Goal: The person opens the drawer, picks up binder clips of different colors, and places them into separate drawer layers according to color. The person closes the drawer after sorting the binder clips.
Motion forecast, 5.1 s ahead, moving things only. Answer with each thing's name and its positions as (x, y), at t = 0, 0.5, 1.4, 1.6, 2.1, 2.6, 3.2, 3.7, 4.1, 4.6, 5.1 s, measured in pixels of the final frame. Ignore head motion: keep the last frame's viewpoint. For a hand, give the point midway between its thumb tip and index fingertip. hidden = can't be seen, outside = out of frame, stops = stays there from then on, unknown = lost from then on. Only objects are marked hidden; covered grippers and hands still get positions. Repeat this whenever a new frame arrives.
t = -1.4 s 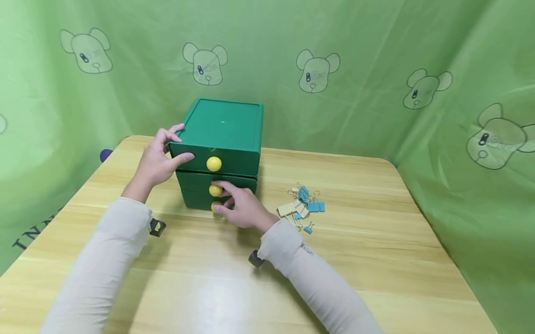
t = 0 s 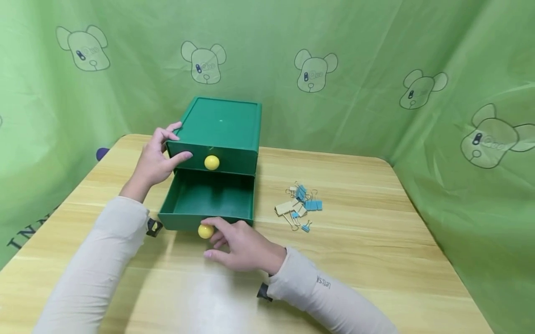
right hand: (217, 238) (233, 232) (280, 200) (287, 197) (301, 191) (319, 188) (326, 194) (324, 201) (323, 204) stops

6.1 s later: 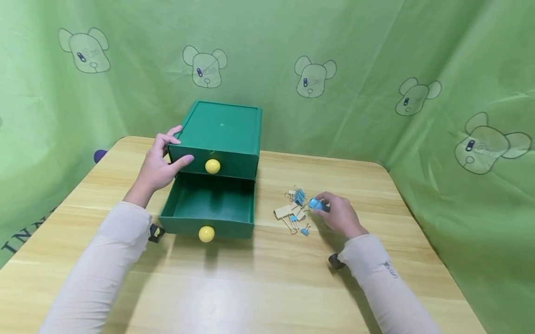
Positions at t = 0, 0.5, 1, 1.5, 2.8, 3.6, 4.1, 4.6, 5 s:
large blue binder clip: (318, 205) (316, 201) (312, 201) (308, 200) (290, 193) (281, 190) (275, 187) (269, 186) (266, 186)
right hand: (328, 204) (326, 201) (322, 201) (318, 200) (300, 193) (291, 191) (285, 189) (280, 187) (276, 187)

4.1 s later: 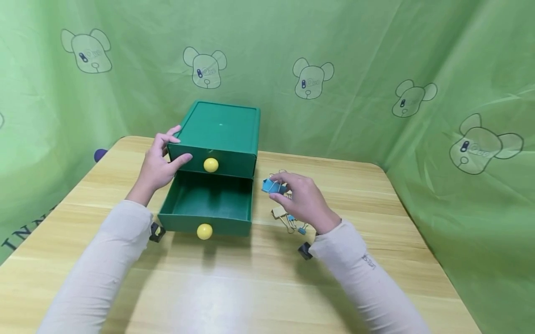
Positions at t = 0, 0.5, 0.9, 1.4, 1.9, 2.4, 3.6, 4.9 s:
large blue binder clip: (273, 186) (267, 185) (264, 185) (258, 186) (249, 191) (237, 192) (238, 211) (238, 211)
right hand: (283, 187) (278, 186) (274, 186) (269, 187) (261, 191) (249, 193) (277, 196) (311, 228)

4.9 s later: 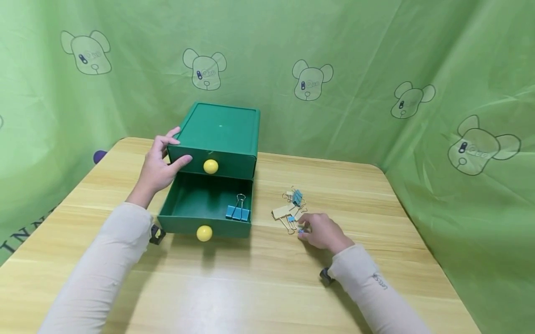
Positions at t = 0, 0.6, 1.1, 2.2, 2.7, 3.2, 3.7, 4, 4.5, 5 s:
small blue binder clip: (302, 231) (303, 230) (304, 230) (301, 225) (300, 215) (297, 210) (296, 209) (293, 206) stops
right hand: (311, 229) (313, 231) (314, 232) (312, 224) (308, 215) (305, 211) (302, 208) (300, 206) stops

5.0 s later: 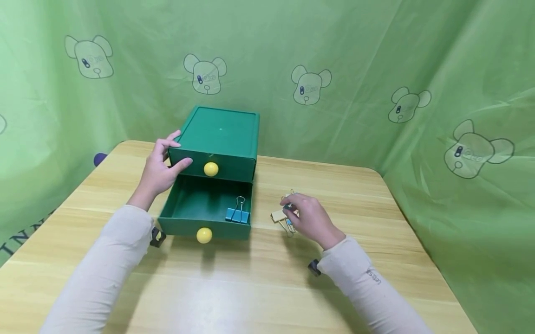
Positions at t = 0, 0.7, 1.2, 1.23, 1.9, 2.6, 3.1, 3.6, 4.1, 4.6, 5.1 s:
small blue binder clip: (288, 207) (284, 203) (279, 200) (279, 200) (270, 198) (258, 198) (247, 200) (242, 203) hidden hidden hidden
right hand: (296, 207) (291, 203) (287, 201) (287, 200) (278, 198) (265, 198) (257, 201) (252, 204) (258, 201) (286, 201) (300, 218)

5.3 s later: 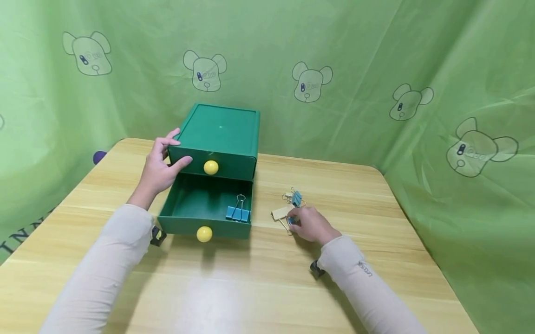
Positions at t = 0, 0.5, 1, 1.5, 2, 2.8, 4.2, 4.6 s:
small blue binder clip: (291, 221) (291, 220) (292, 221) (293, 226) (298, 232) (298, 228) (292, 223) (290, 223)
right hand: (301, 220) (303, 221) (302, 222) (302, 228) (305, 234) (303, 228) (299, 224) (297, 224)

